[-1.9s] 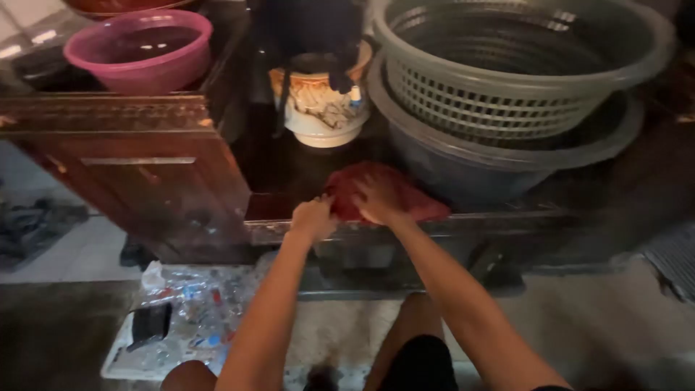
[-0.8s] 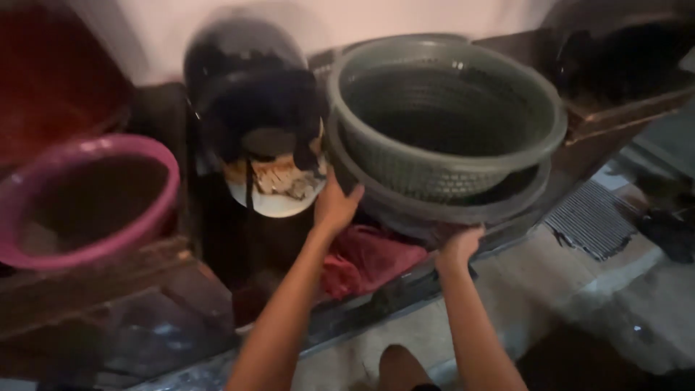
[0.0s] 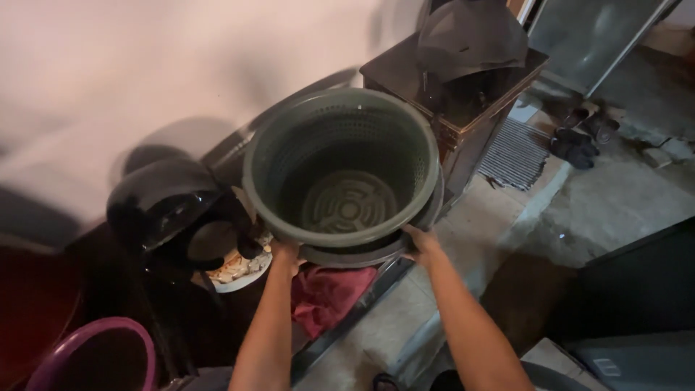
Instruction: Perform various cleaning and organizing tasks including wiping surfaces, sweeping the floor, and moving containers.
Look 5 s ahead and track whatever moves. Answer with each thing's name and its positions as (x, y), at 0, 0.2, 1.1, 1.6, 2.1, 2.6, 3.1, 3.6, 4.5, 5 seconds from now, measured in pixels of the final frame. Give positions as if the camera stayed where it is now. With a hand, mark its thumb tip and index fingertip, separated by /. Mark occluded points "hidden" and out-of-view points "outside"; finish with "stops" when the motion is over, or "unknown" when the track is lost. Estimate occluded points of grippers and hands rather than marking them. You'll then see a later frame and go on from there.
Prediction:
red cloth: (328, 295) (328, 295) (328, 295) (328, 295) (328, 295) (328, 295) (328, 295) (328, 295) (367, 295) (391, 258)
green basket nested in gray basin: (344, 176) (354, 182) (451, 264) (525, 349) outside outside outside outside stops
left hand: (295, 231)/(281, 232) (306, 251)/(286, 236) (376, 333)/(358, 315) outside outside outside outside outside (344, 298)/(335, 282) (355, 291)/(343, 273)
right hand: (404, 224)/(414, 221) (417, 242)/(424, 235) outside outside outside outside outside outside (357, 304)/(355, 279) (387, 258)/(390, 238)

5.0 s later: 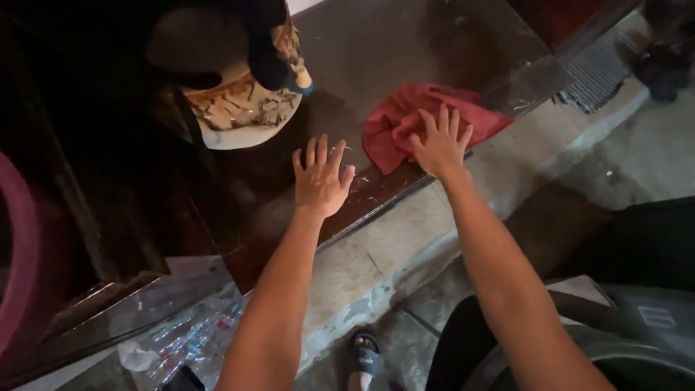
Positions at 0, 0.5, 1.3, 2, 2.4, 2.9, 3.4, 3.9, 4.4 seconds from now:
red cloth: (426, 122) (453, 114) (435, 87) (397, 57) (352, 41) (369, 45) (314, 11) outside outside
left hand: (353, 169)/(342, 140) (356, 168)/(343, 133) (358, 162)/(338, 120) (349, 155)/(328, 120) (345, 150)/(327, 115) (333, 115)/(320, 87) (351, 92)/(342, 57) (351, 95)/(338, 62) (347, 86)/(338, 50)
right hand: (412, 137)/(424, 110) (434, 131)/(462, 92) (408, 100)/(423, 74) (364, 79)/(374, 49) (325, 71)/(328, 37) (354, 74)/(356, 46) (304, 54)/(292, 25) (286, 38)/(284, 8) (322, 5)/outside

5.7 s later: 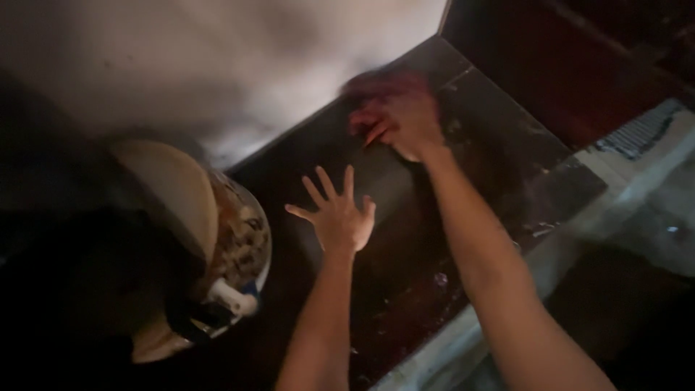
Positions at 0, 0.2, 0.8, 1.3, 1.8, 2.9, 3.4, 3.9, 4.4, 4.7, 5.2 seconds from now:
red cloth: (389, 106) (452, 82) (413, 95) (502, 134) (544, 170) (470, 187) (460, 109) (600, 173) (468, 164) (435, 155) (414, 73)
left hand: (368, 198)/(346, 168) (372, 192)/(351, 164) (371, 196)/(352, 166) (372, 199)/(352, 169) (387, 219)/(369, 190) (399, 226)/(389, 193) (405, 225)/(396, 192) (407, 221)/(395, 189) (407, 223)/(395, 191) (405, 221)/(393, 192) (398, 219)/(387, 187)
right hand: (385, 142)/(380, 116) (416, 98)/(441, 77) (413, 134)/(402, 102) (471, 151)/(492, 129) (512, 198)/(533, 174) (457, 214)/(462, 175) (449, 127)/(453, 100) (614, 176)/(621, 175) (454, 188)/(466, 158) (441, 189)/(430, 156) (398, 101)/(404, 75)

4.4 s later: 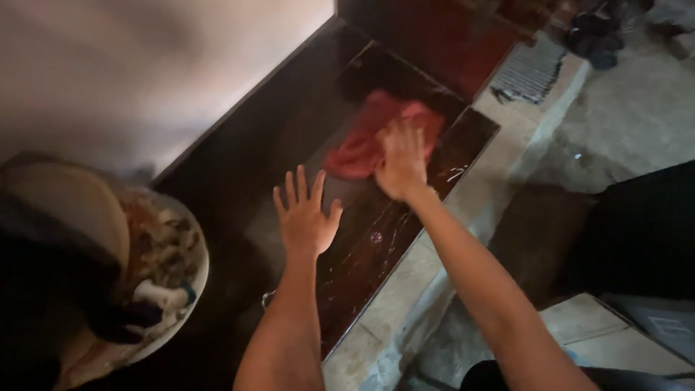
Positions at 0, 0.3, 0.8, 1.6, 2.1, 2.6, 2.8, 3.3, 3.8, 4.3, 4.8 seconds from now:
red cloth: (384, 136) (350, 133) (319, 55) (437, 131) (342, 231) (237, 303) (260, 367) outside outside outside outside
left hand: (335, 203)/(319, 174) (333, 202)/(317, 176) (326, 201)/(310, 172) (318, 206)/(301, 176) (325, 272)/(316, 257) (213, 342)/(209, 334) (211, 382)/(206, 363) (274, 384)/(261, 361) outside outside outside
right hand: (376, 161)/(381, 130) (363, 165)/(347, 134) (309, 85)/(311, 58) (430, 157)/(443, 133) (329, 272)/(322, 249) (219, 359)/(217, 322) outside/(264, 383) outside outside outside outside

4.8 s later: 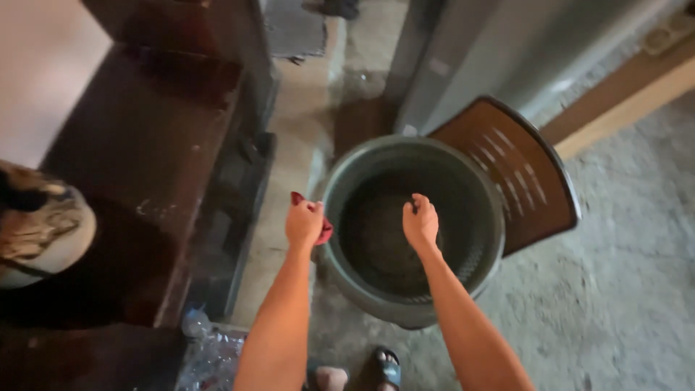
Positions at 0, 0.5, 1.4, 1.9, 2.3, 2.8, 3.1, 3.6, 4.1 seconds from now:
red cloth: (315, 220) (315, 212) (333, 250) (329, 238) (265, 193) (163, 150) (141, 152) (91, 145) (40, 106)
green basket nested in gray basin: (410, 228) (416, 197) (421, 193) (420, 177) (361, 116) (239, 64) (201, 67) (164, 59) (139, 55)
left hand: (320, 203)/(315, 211) (336, 202)/(311, 204) (332, 226)/(336, 222) (330, 208)/(330, 206) (257, 159)/(251, 155) (151, 125)/(143, 126) (132, 137)/(114, 135) (100, 132)/(84, 140) (75, 110)/(34, 92)
right hand: (409, 203)/(414, 195) (465, 214)/(501, 195) (491, 223)/(495, 219) (491, 214)/(502, 213) (446, 142)/(458, 141) (351, 93)/(360, 88) (310, 89)/(319, 83) (276, 84)/(304, 77) (225, 121)/(243, 94)

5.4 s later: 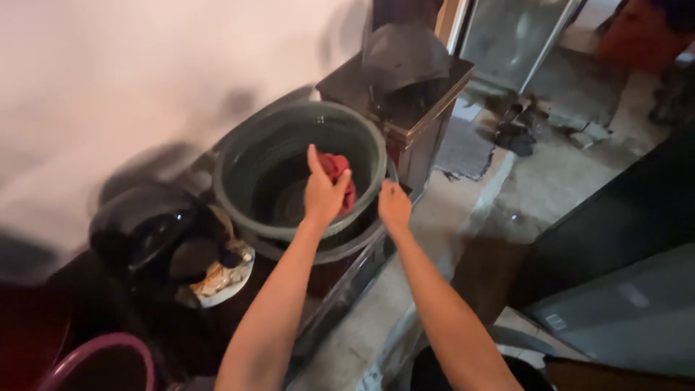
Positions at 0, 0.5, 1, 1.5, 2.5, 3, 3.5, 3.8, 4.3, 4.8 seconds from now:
red cloth: (337, 179) (434, 152) (468, 139) (466, 138) (398, 138) (376, 151) (382, 142) (414, 107) (411, 101) (368, 98)
matte gray helmet: (405, 65) (405, 65) (405, 65) (427, 69) (411, 0) (403, 7) (382, 16) (370, 19) (343, 49) (316, 65)
left hand: (346, 172)/(306, 146) (402, 118)/(402, 119) (390, 108)/(403, 129) (383, 101)/(401, 100) (320, 67)/(343, 54) (312, 77)/(334, 62) (300, 86)/(321, 70) (289, 86)/(310, 70) (273, 117)/(288, 104) (257, 134)/(276, 123)
right hand: (384, 182)/(380, 188) (454, 139)/(443, 134) (488, 128)/(481, 127) (482, 127)/(477, 129) (404, 165)/(401, 146) (389, 160)/(385, 150) (394, 160)/(388, 147) (397, 135)/(401, 124) (391, 124)/(393, 117) (355, 125)/(358, 115)

